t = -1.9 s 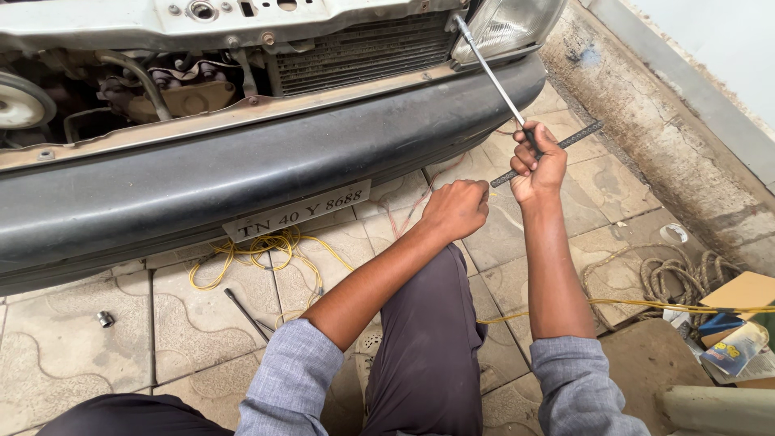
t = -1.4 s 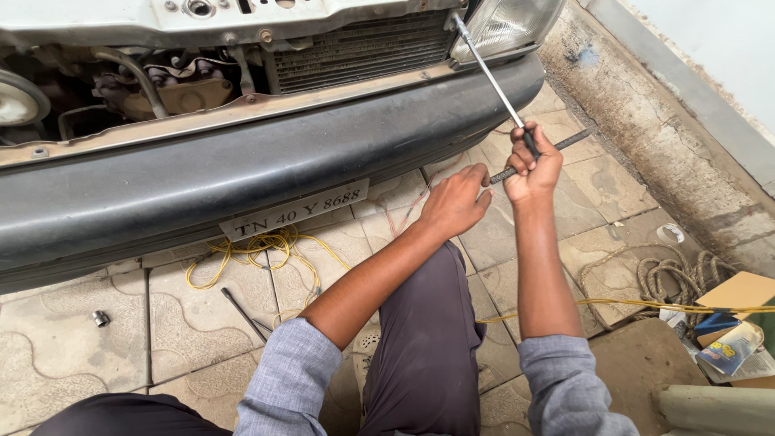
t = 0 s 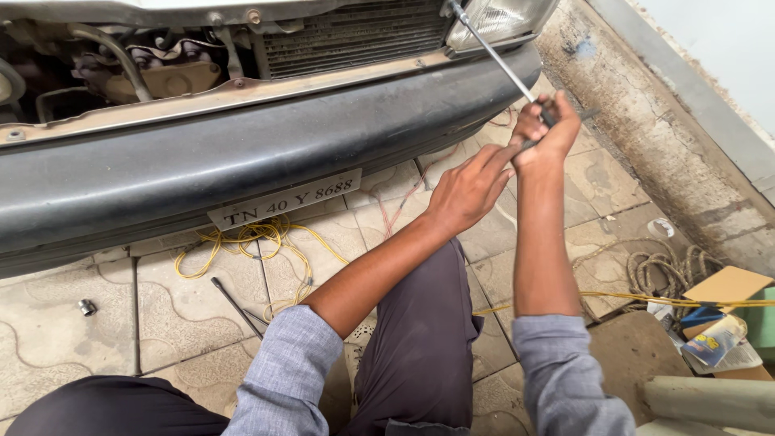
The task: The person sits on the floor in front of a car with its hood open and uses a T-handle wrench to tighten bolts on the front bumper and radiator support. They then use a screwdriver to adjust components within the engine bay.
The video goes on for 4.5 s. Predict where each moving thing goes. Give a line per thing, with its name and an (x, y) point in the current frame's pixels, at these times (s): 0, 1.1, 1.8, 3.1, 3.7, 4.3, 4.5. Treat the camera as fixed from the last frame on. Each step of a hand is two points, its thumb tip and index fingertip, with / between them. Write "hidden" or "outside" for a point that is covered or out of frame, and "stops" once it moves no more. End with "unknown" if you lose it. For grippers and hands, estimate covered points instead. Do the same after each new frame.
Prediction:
large T-handle wrench with chrome shaft: (513, 78) (496, 83) (496, 82) (483, 76) (489, 83) (491, 71) (486, 75)
left hand: (509, 176)/(515, 144) (511, 175)/(513, 145) (485, 168)/(496, 138) (484, 152)/(489, 113) (489, 156)/(494, 121) (482, 156)/(496, 116) (487, 160)/(501, 123)
right hand: (561, 89)/(546, 100) (518, 132)/(506, 121) (505, 135)/(517, 125) (509, 138)/(507, 117) (525, 146)/(586, 145) (517, 138)/(515, 115) (512, 133)/(509, 115)

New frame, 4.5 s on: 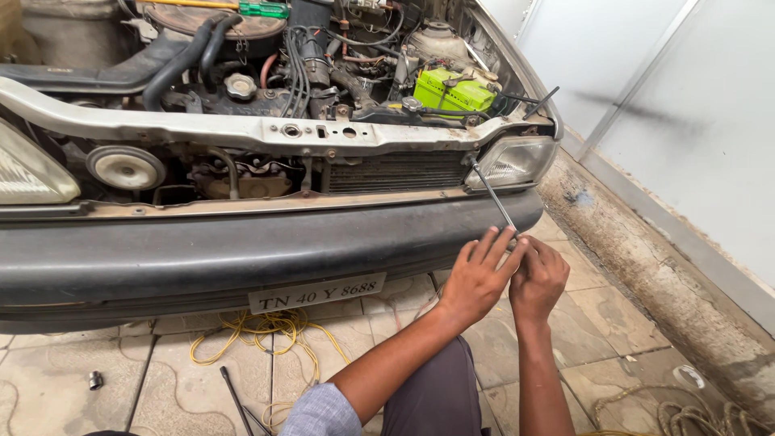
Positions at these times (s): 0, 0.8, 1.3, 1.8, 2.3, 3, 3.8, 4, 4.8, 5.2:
large T-handle wrench with chrome shaft: (500, 208) (506, 211) (508, 215) (511, 228) (504, 206) (503, 218) (500, 216) (500, 217) (523, 215) (522, 211)
left hand: (504, 272)/(514, 243) (507, 265)/(498, 255) (508, 274)/(500, 263) (510, 289)/(503, 276) (496, 267)/(495, 253) (502, 279)/(493, 272) (498, 292)/(504, 244) (497, 288)/(498, 244) (494, 291)/(507, 257) (492, 292)/(505, 258)
right hand: (524, 253)/(520, 239) (593, 373)/(582, 293) (593, 340)/(600, 273) (567, 312)/(583, 257) (539, 332)/(562, 282) (526, 275)/(563, 240) (521, 271)/(523, 252) (521, 261)/(519, 240) (536, 238)/(537, 231) (548, 230)/(541, 227)

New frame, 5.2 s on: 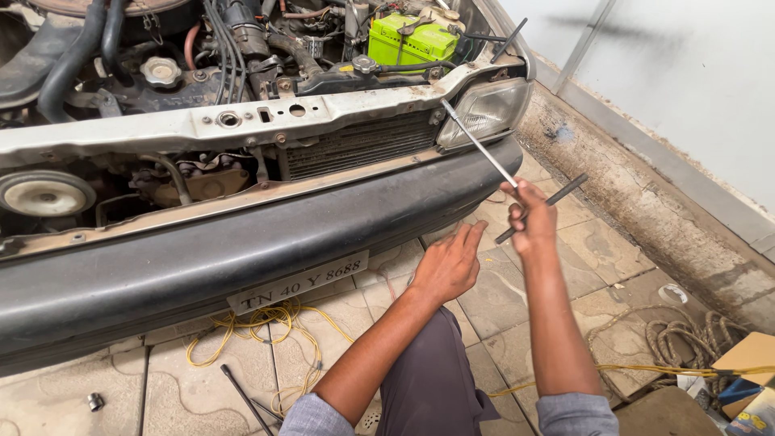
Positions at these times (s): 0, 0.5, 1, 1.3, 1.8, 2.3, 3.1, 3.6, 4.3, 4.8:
large T-handle wrench with chrome shaft: (494, 165) (493, 158) (487, 163) (483, 163) (487, 153) (484, 161) (484, 166) (473, 170) (478, 149) (468, 139)
left hand: (470, 256)/(480, 220) (502, 244)/(511, 229) (504, 228)/(513, 206) (497, 234)/(506, 211) (506, 244)/(527, 227) (503, 237)/(556, 234) (509, 225)/(517, 211) (474, 274)/(470, 278) (462, 276)/(461, 279) (461, 276)/(460, 278)
right hand: (523, 183)/(516, 179) (507, 194)/(504, 183) (531, 209)/(587, 206) (514, 201)/(506, 193) (537, 197)/(519, 176) (516, 202)/(541, 176) (520, 200)/(516, 198) (504, 216)/(486, 207) (512, 165)/(500, 179) (509, 155)/(492, 163)

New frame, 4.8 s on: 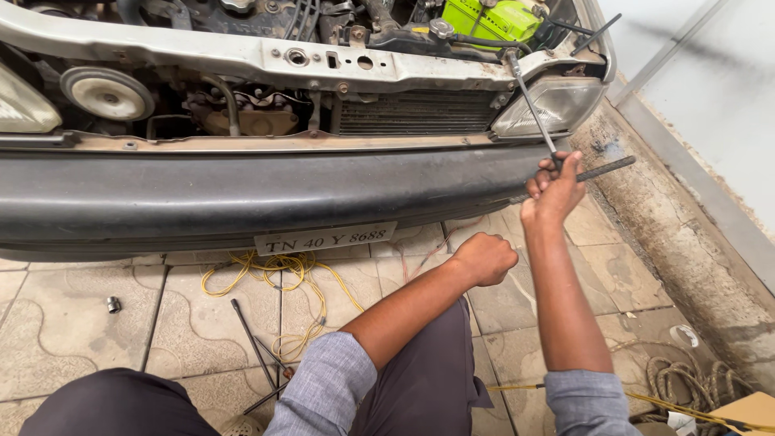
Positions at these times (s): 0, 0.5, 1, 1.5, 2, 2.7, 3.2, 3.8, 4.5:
large T-handle wrench with chrome shaft: (542, 128) (529, 118) (519, 126) (399, 170) (331, 212) (291, 246) (286, 225) (310, 189) (314, 180)
left hand: (495, 265)/(493, 267) (494, 266)/(493, 267) (495, 234)/(501, 228) (356, 117)/(339, 98) (284, 174)/(271, 159) (266, 191)/(259, 186) (295, 176)/(294, 163) (311, 184)/(317, 168) (305, 167)/(305, 155)
right hand: (582, 154)/(561, 159) (534, 138)/(529, 152) (538, 148)/(533, 162) (447, 209)/(445, 215) (375, 263)/(375, 255) (310, 323)/(303, 301) (270, 283)/(290, 263) (303, 223)/(307, 214) (321, 206)/(320, 193)

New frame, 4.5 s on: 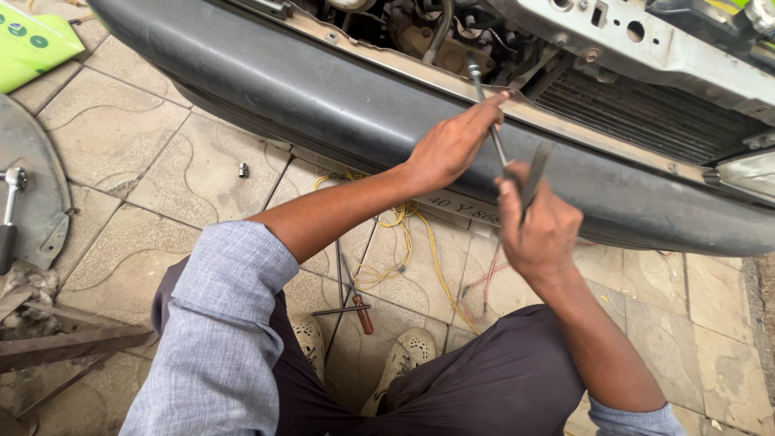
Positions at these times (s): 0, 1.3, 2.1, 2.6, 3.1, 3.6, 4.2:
large T-handle wrench with chrome shaft: (500, 148) (550, 55) (546, 40) (547, 45) (519, 69) (570, 53) (578, 45)
left hand: (489, 126)/(496, 113) (554, 162)/(553, 62) (548, 158)/(550, 60) (537, 158)/(557, 65) (496, 30)/(511, 19) (555, 24)/(591, 2) (566, 60)/(589, 25)
right hand: (503, 183)/(508, 168) (613, 54)/(615, 48) (635, 29)/(634, 18) (626, 22)/outside (524, 87)/(573, 48) (613, 38)/(751, 2) (613, 38)/(623, 11)

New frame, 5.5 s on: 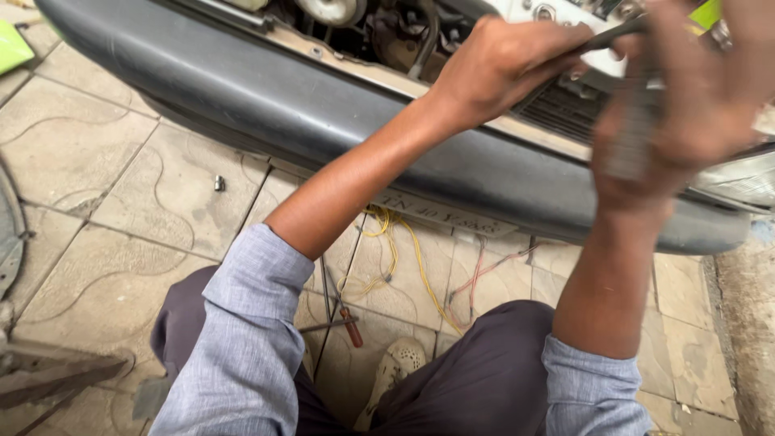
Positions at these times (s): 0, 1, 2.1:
large T-handle wrench with chrome shaft: (593, 42) (271, 250) (240, 264)
thin dark T-handle wrench: (325, 281) (325, 281) (316, 201)
left hand: (580, 68)/(593, 31) (280, 252)/(277, 248) (290, 206)/(313, 188)
right hand: (639, 50)/(645, 0) (385, 295)/(388, 283) (335, 159)/(326, 145)

